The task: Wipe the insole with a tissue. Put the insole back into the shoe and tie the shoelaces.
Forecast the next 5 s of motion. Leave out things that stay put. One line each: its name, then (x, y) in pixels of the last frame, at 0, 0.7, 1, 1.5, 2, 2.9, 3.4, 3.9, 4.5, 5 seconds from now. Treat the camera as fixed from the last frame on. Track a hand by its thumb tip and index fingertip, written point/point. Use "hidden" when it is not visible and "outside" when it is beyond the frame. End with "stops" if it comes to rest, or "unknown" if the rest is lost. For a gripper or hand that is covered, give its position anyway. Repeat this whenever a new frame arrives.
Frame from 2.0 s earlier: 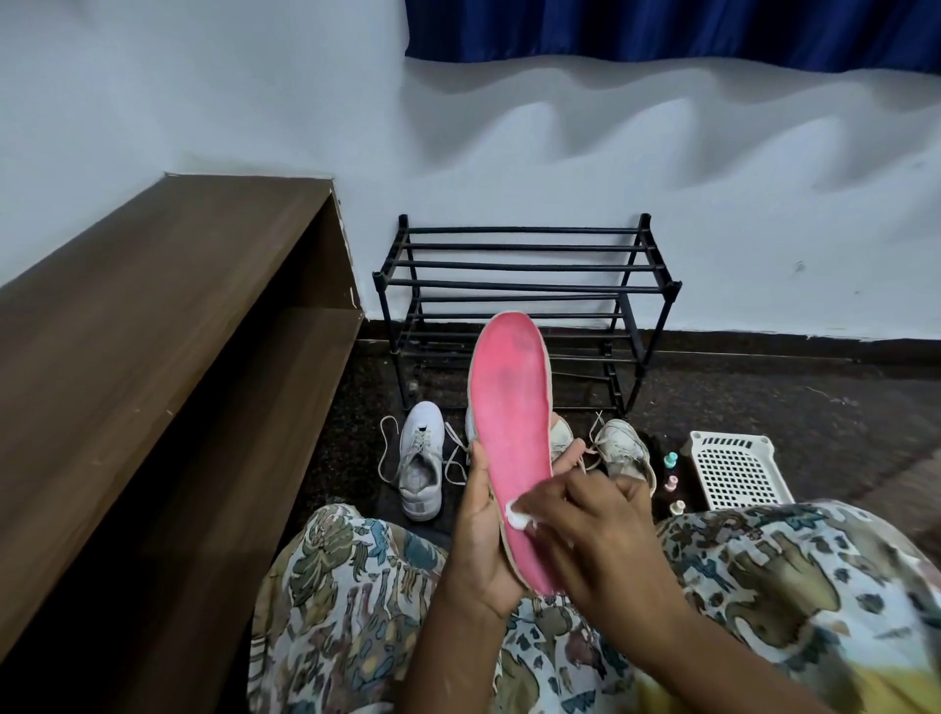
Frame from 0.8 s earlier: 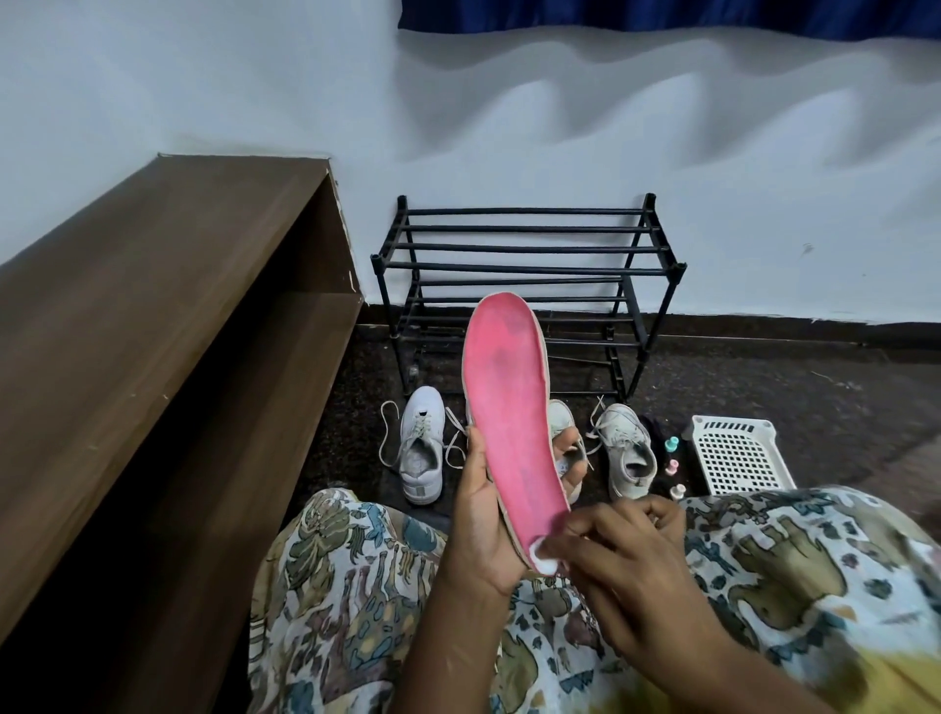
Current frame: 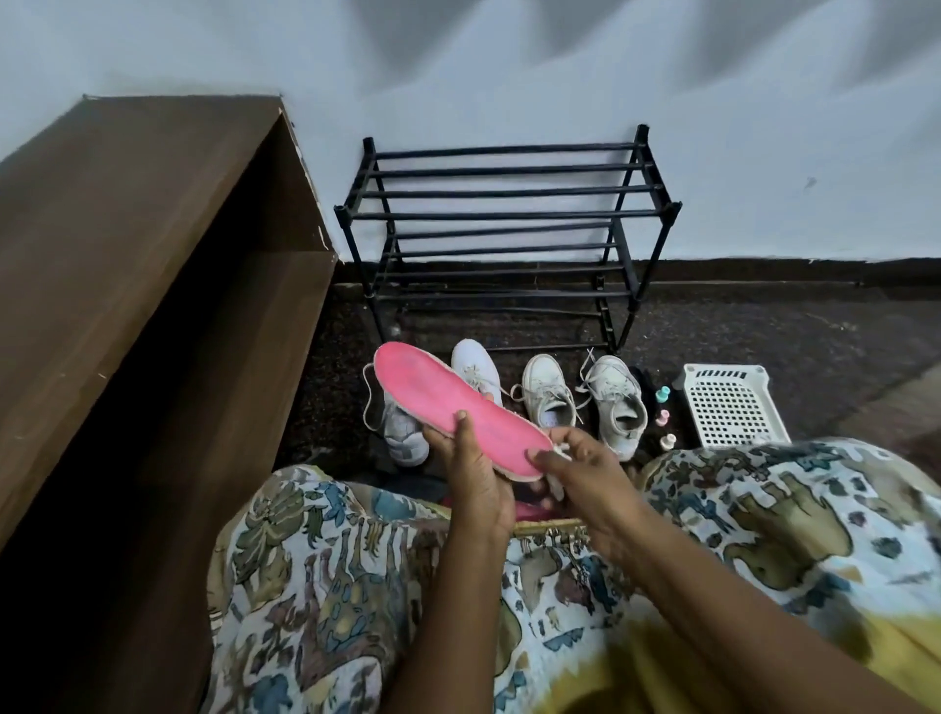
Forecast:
pink insole: (463, 414) (555, 477) (552, 502) (549, 492) stops
dark grey insole: hidden (372, 486) (372, 486) (372, 486) (372, 486) (372, 486) (369, 483) (367, 445) (412, 440) (414, 433)
left hand: (464, 416)/(431, 414) (477, 488)/(484, 490) (469, 516)/(478, 534) (466, 515)/(465, 535) (445, 525)/(436, 548) (414, 515)/(404, 513) (398, 504)/(401, 508) (368, 453)/(369, 462) (403, 417)/(423, 423) (411, 420)/(430, 429)
right hand: (529, 456)/(526, 446) (605, 463)/(600, 456) (599, 480)/(591, 476) (636, 430)/(627, 441) (658, 489)/(664, 485) (474, 507)/(463, 508) (464, 522)/(457, 510) (396, 484)/(392, 471) (403, 469)/(417, 431) (417, 451)/(420, 447)

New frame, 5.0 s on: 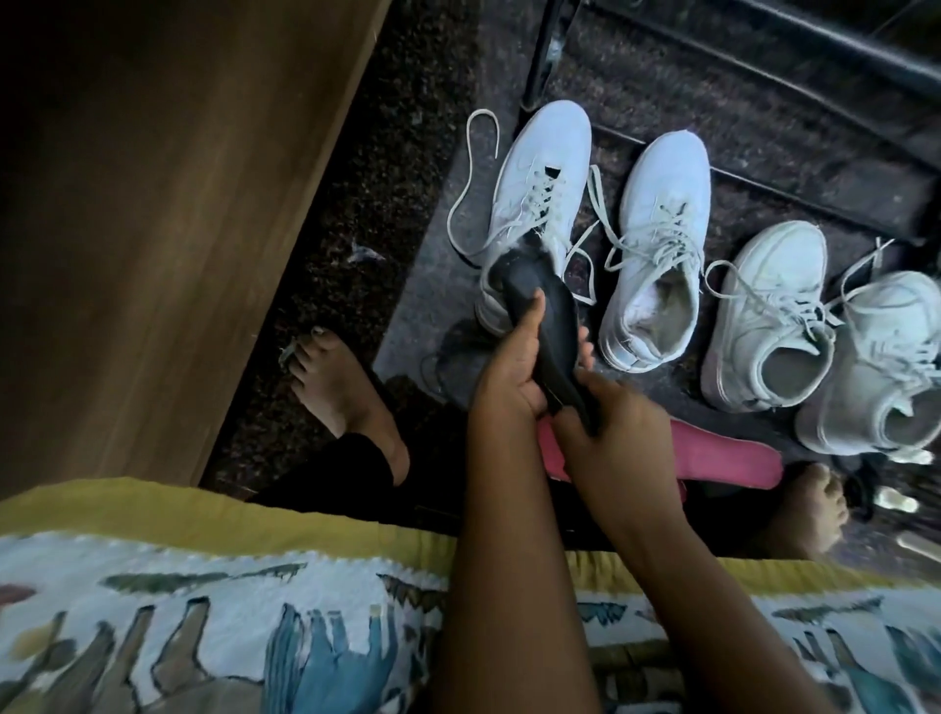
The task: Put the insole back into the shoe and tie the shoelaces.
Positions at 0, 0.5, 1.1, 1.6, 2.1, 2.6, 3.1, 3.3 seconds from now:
dark grey insole: (551, 331) (540, 323) (524, 280) (522, 251) (527, 272) (519, 267) (521, 259) (522, 256)
left hand: (548, 293)/(579, 329) (496, 300)/(497, 286) (521, 324)/(509, 292) (509, 343)/(499, 298) (529, 340)/(505, 295) (518, 360)/(499, 293) (523, 355)/(504, 298) (524, 353)/(506, 296)
right hand: (564, 402)/(561, 374) (568, 357)/(563, 366) (541, 336)/(539, 333) (526, 256)/(543, 244) (520, 321)/(519, 301) (511, 301)/(504, 284) (486, 283)/(496, 288) (473, 280)/(492, 314)

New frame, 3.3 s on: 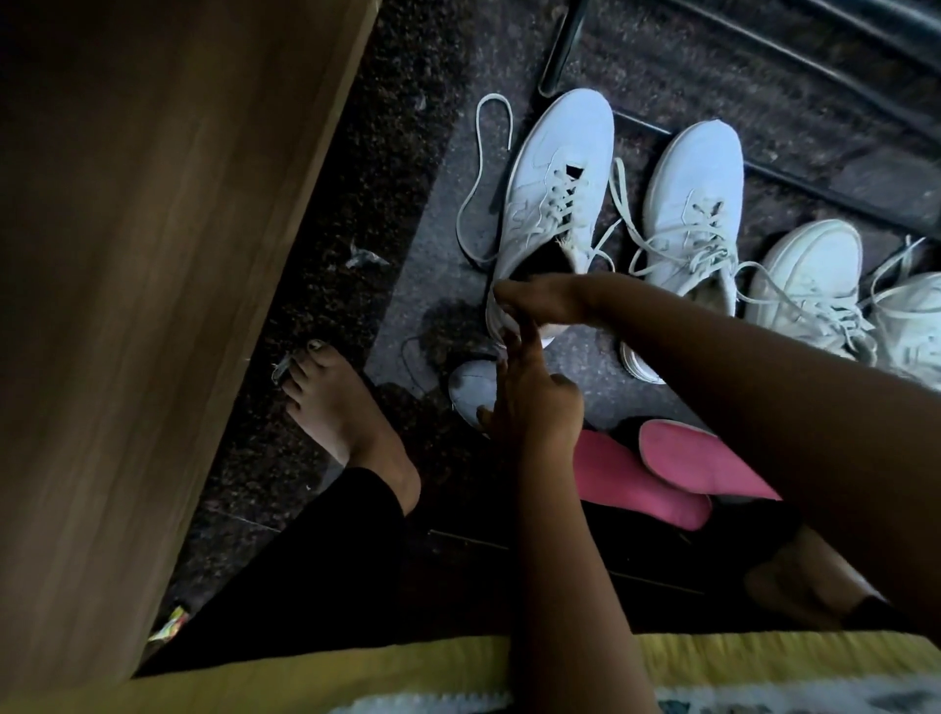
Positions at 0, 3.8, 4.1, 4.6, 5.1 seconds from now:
dark grey insole: (544, 262) (546, 282) stops
dark grey insole: (470, 389) (781, 383) (741, 360) (703, 318) (698, 307)
left hand: (551, 373)/(529, 308) (666, 347)/(651, 371) (665, 347)/(641, 310) (668, 349)/(641, 315) (675, 356)/(646, 320)
right hand: (490, 290)/(512, 328) (796, 459)/(794, 424) (739, 424)/(757, 388) (695, 343)/(720, 321) (679, 308)/(686, 316)

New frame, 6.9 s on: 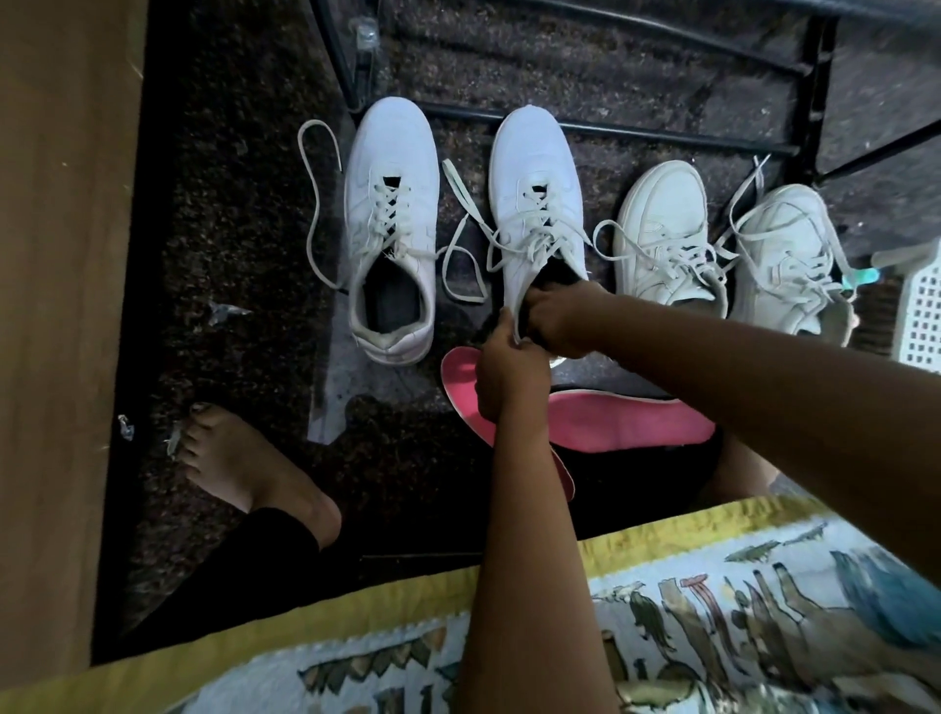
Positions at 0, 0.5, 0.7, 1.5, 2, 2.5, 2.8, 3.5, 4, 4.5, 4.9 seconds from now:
pink insole: (470, 397) (506, 418) (499, 411) (750, 289) (790, 374) (777, 369) (715, 370) (747, 366) (713, 412) (684, 386) (726, 347)
dark grey insole: (551, 283) (548, 304) stops
left hand: (528, 352)/(516, 302) (475, 391)/(446, 397) (498, 419)/(465, 422) (719, 279)/(673, 273) (809, 348)/(767, 381) (664, 327)/(633, 311) (668, 306)/(666, 280) (695, 254)/(701, 250) (697, 257)/(701, 263) (692, 270)/(697, 276) (682, 273)/(697, 276)

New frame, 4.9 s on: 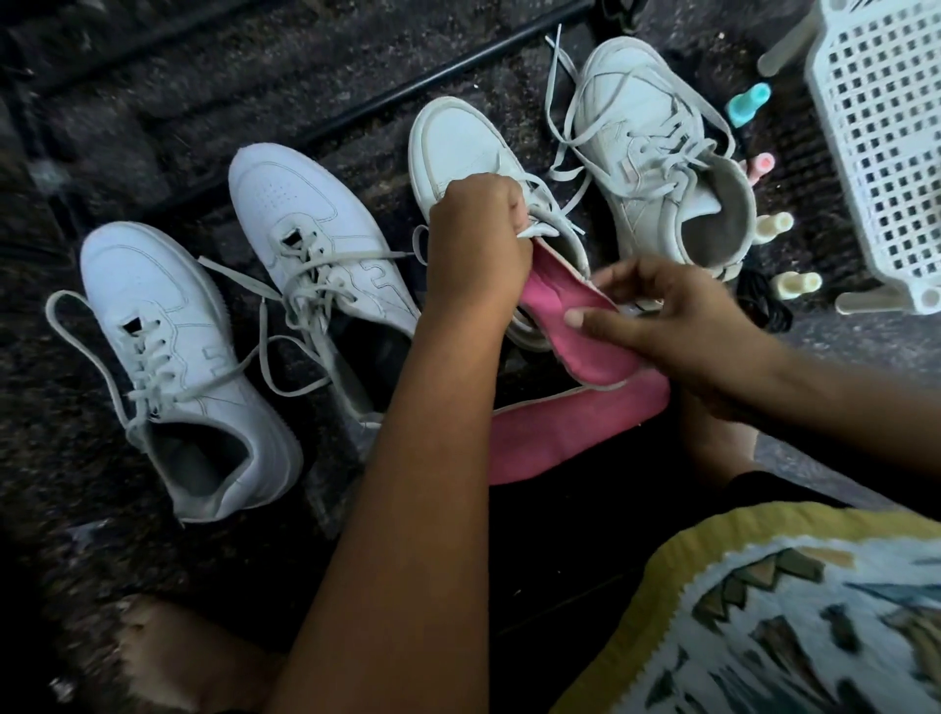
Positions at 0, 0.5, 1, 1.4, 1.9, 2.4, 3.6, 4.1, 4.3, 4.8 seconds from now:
pink insole: (559, 428) (559, 428) (559, 428) (559, 428) (559, 428) (541, 432) (865, 287) (869, 261) (872, 246) (883, 189)
pink insole: (576, 317) (543, 307) (553, 286) (548, 281) (541, 283) stops
left hand: (506, 238)/(522, 232) (506, 240)/(524, 233) (507, 240)/(523, 234) (509, 237)/(528, 232) (505, 239)/(531, 236) (527, 268)/(524, 246) (689, 261)/(698, 229) unknown
right hand: (563, 315)/(585, 284) (534, 265)/(555, 269) (594, 314)/(567, 296) (541, 327)/(569, 335) (493, 372)/(560, 326) (589, 431)/(567, 386) (697, 349)/(709, 329) unknown

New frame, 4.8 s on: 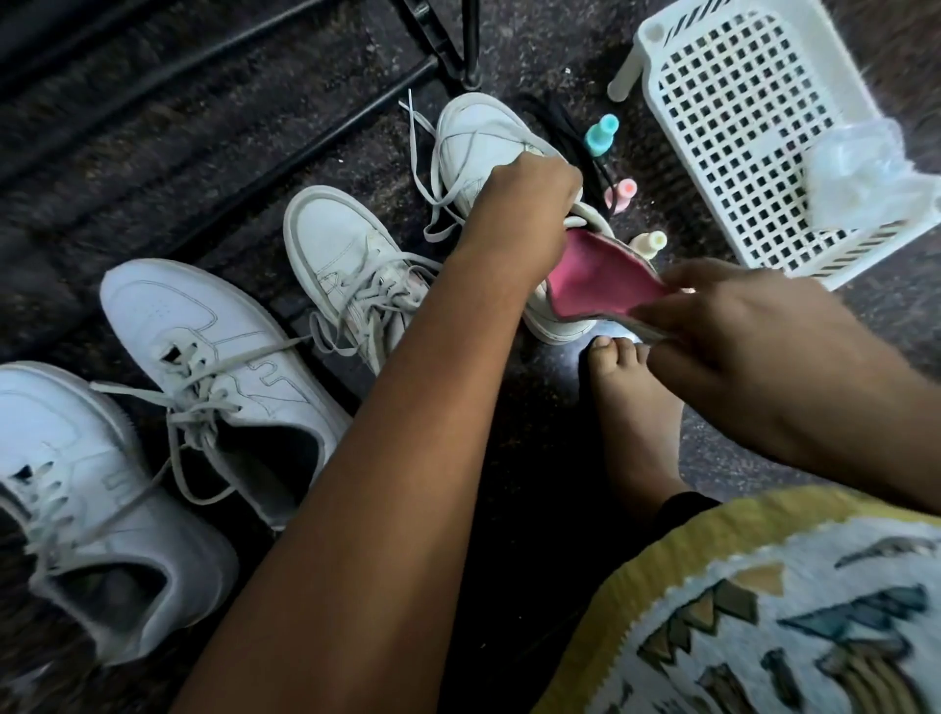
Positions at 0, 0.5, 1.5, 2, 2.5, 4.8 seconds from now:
pink insole: (625, 287) (623, 286) (744, 313) (634, 302) hidden (574, 288)
left hand: (542, 210)/(558, 211) (541, 220)/(555, 218) (561, 219)/(568, 221) (548, 226)/(563, 224) (546, 219)/(557, 231) (521, 271)/(516, 230)
right hand: (638, 338)/(634, 334) (624, 334)/(590, 252) (548, 280)/(576, 274) (617, 297)/(637, 315) (574, 242)/(590, 236) (596, 164)/(582, 218)

